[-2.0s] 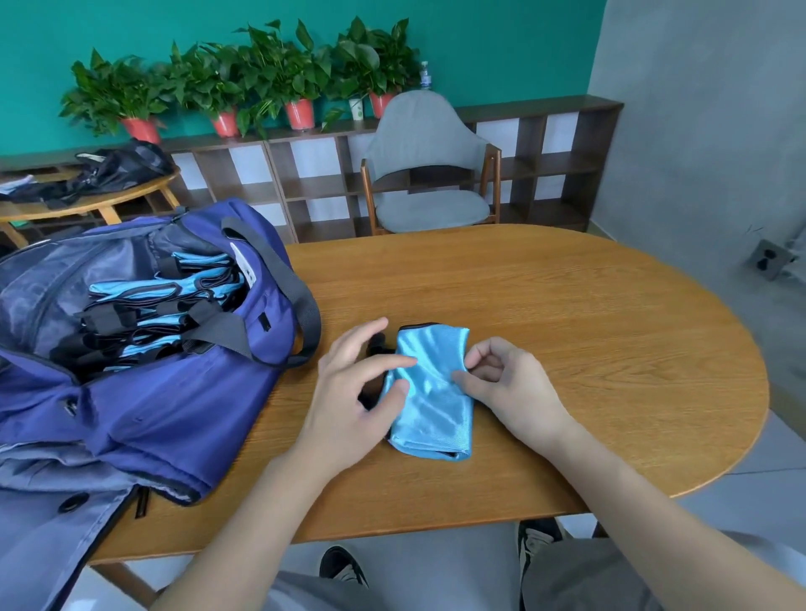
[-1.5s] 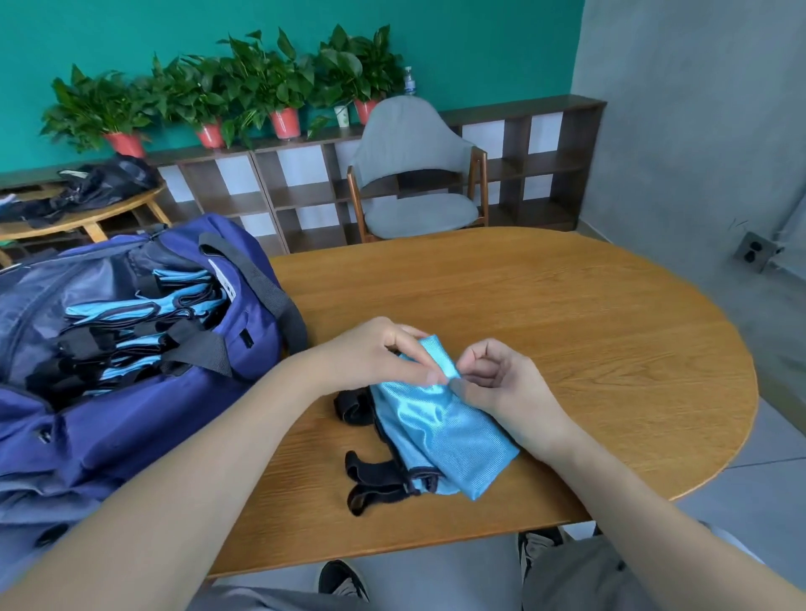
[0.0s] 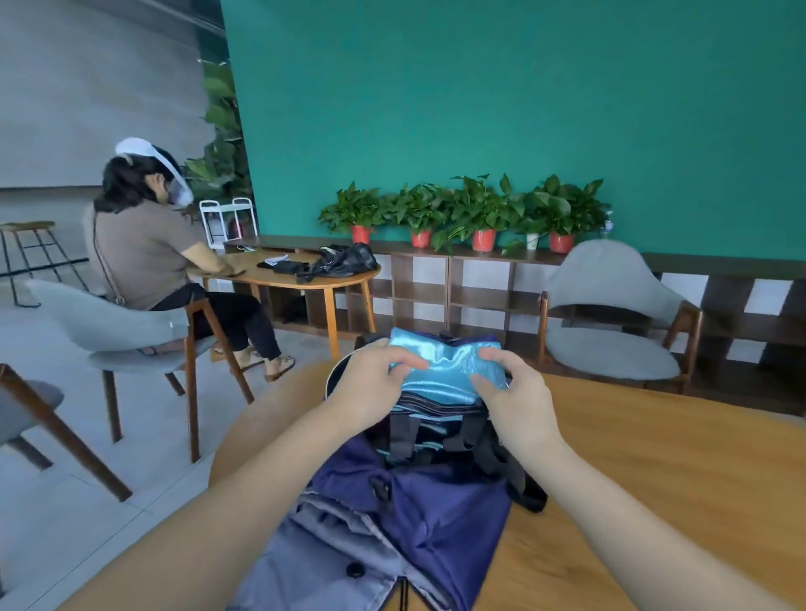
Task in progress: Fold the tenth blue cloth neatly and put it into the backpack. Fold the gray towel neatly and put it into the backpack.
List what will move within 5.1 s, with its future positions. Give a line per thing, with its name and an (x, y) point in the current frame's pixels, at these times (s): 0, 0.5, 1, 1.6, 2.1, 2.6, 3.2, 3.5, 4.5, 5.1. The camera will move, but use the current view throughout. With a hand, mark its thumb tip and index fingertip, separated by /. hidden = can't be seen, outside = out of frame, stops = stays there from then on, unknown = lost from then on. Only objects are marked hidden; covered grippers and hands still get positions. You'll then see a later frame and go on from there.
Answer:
shiny blue cloth with black straps: (445, 370) (446, 365) (452, 375) (459, 348) (459, 365) (444, 360) (436, 330) (446, 357) hidden hidden
purple-blue backpack: (409, 485) (409, 485) (409, 485) (409, 485) (443, 423) (430, 416) (413, 357) (429, 403) hidden hidden
left hand: (405, 365)/(426, 368) (420, 367)/(434, 365) (422, 384)/(437, 368) (439, 357)/(457, 343) (447, 363)/(439, 365) (438, 348)/(434, 338) (406, 344)/(421, 292) (424, 386)/(422, 341) outside outside
right hand: (478, 373)/(478, 353) (466, 381)/(465, 372) (463, 386)/(484, 392) (459, 361)/(474, 329) (474, 355)/(476, 316) (438, 367)/(465, 335) (435, 337)/(447, 308) (449, 381)/(463, 367) outside outside

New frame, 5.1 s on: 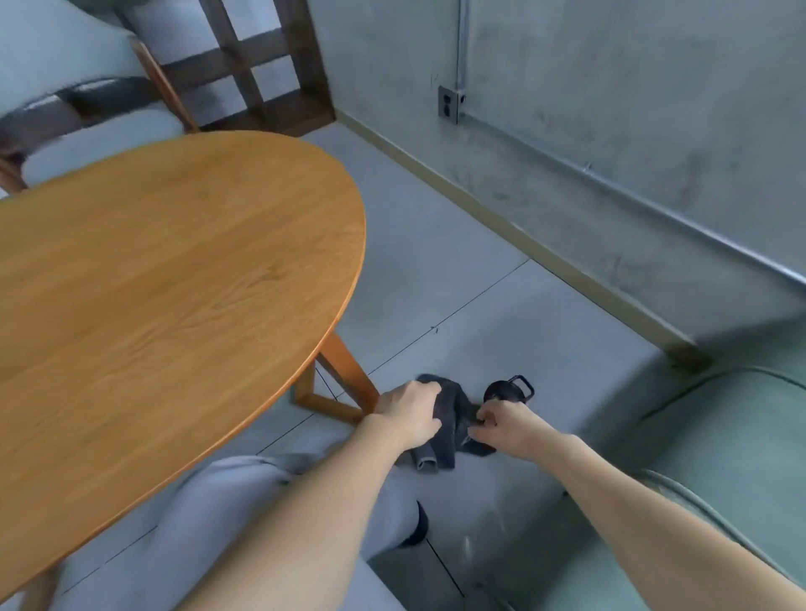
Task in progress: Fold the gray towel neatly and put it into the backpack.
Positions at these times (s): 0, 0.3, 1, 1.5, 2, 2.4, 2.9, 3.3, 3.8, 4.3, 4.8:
gray towel: (447, 422) (447, 422) (444, 416) (440, 398) (434, 346) (202, 125) hidden outside (69, 309) (123, 343) (152, 326)
left hand: (438, 416)/(437, 391) (438, 436)/(431, 418) (432, 456)/(429, 434) (402, 384)/(414, 372) (345, 267)/(385, 227) unknown
right hand: (471, 434)/(485, 433) (457, 451)/(461, 440) (457, 439)/(441, 422) (436, 416)/(450, 363) (467, 272)/(447, 246) unknown

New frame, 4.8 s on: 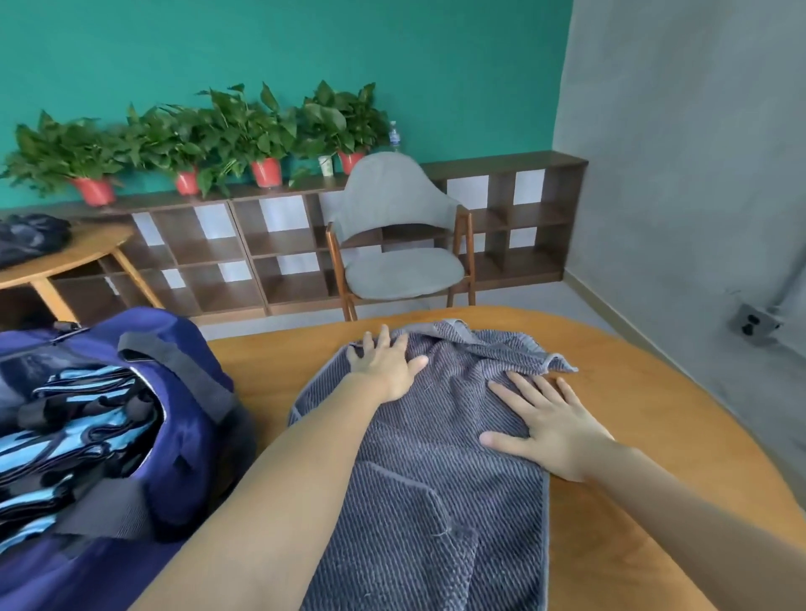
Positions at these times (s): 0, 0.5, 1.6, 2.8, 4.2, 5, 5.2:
gray towel: (435, 466) (453, 463) (457, 494) hidden (431, 433) (445, 467) (445, 467)
left hand: (422, 355)/(401, 333) (391, 380)/(370, 350) (245, 504)/(246, 476) unknown
right hand: (487, 437)/(493, 379) (520, 426)/(528, 376) outside unknown

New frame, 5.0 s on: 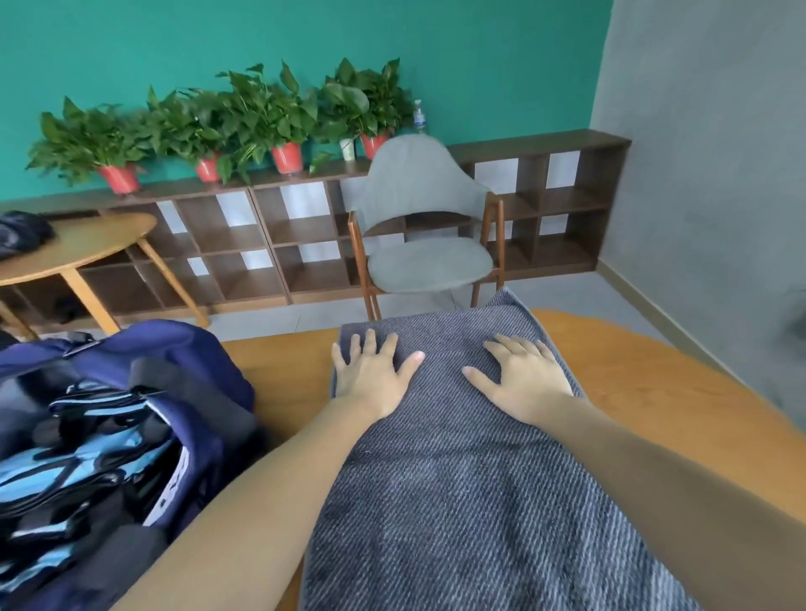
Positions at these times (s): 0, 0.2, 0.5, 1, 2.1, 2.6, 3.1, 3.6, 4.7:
gray towel: (466, 460) (466, 460) (466, 460) (472, 451) (469, 430) (506, 517) (490, 487) (476, 486) (471, 494)
left hand: (418, 350)/(392, 332) (437, 425)/(411, 389) outside/(466, 563) outside outside outside (276, 466)/(288, 456) (351, 396)/(350, 401) (422, 398)/(423, 388)
right hand: (467, 368)/(487, 342) (496, 447)/(516, 411) outside/(556, 573) outside outside unknown

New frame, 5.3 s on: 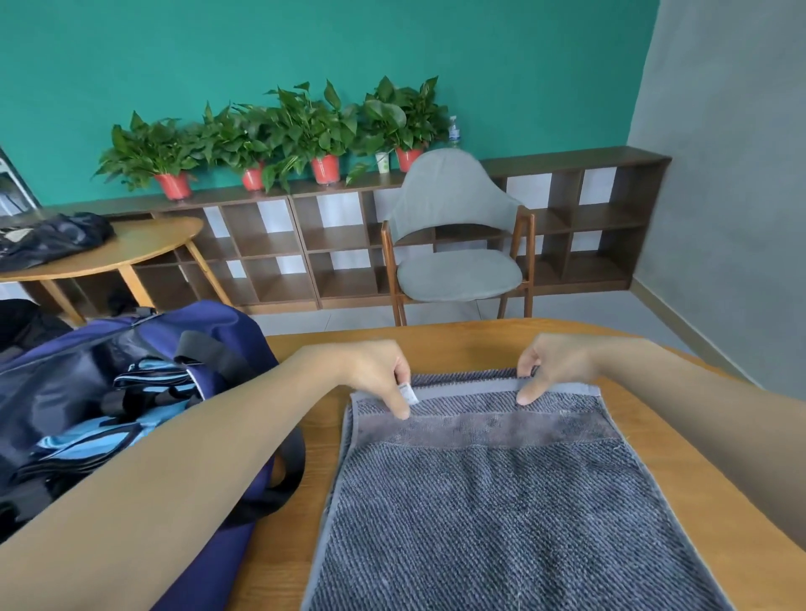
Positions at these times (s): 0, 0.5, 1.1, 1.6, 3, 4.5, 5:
gray towel: (497, 498) (511, 510) hidden (651, 608) (548, 604) outside outside
left hand: (408, 414)/(400, 401) (371, 366)/(367, 352) unknown
right hand: (515, 400)/(517, 385) (641, 391)/(651, 380) unknown

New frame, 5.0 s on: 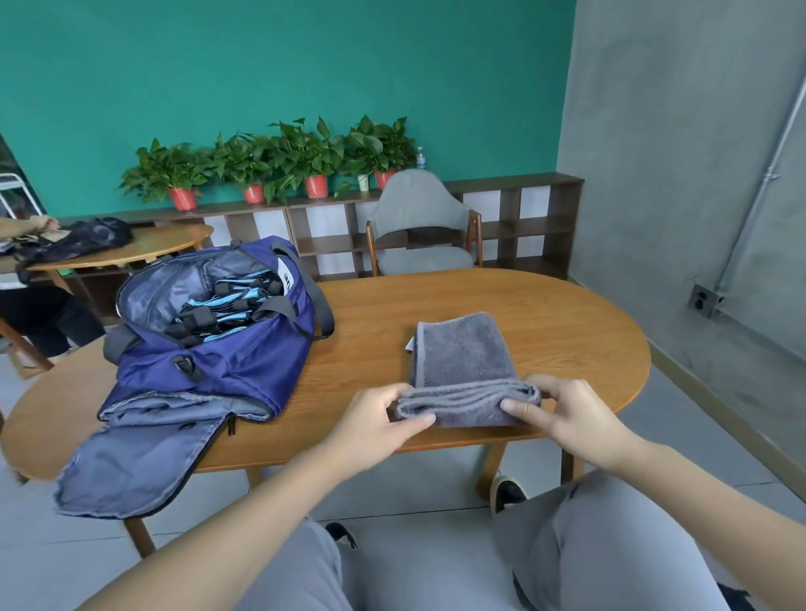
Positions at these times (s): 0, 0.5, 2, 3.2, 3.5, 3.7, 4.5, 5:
gray towel: (463, 375) (473, 371) (465, 376) (378, 323) (257, 291) (205, 267) (234, 297) (245, 294)
left hand: (430, 413)/(431, 401) (441, 321)/(432, 321) (461, 358)/(430, 372) (346, 329)/(355, 315) (222, 296)/(234, 281) (174, 275)/(189, 264) (210, 302)/(221, 298) (240, 281)/(234, 273)
right hand: (506, 401)/(509, 408) (500, 322)/(509, 346) (489, 348)/(514, 332) (411, 315)/(438, 272) (290, 308)/(293, 273) (221, 272)/(227, 245) (239, 295)/(262, 280) (242, 284)/(276, 307)

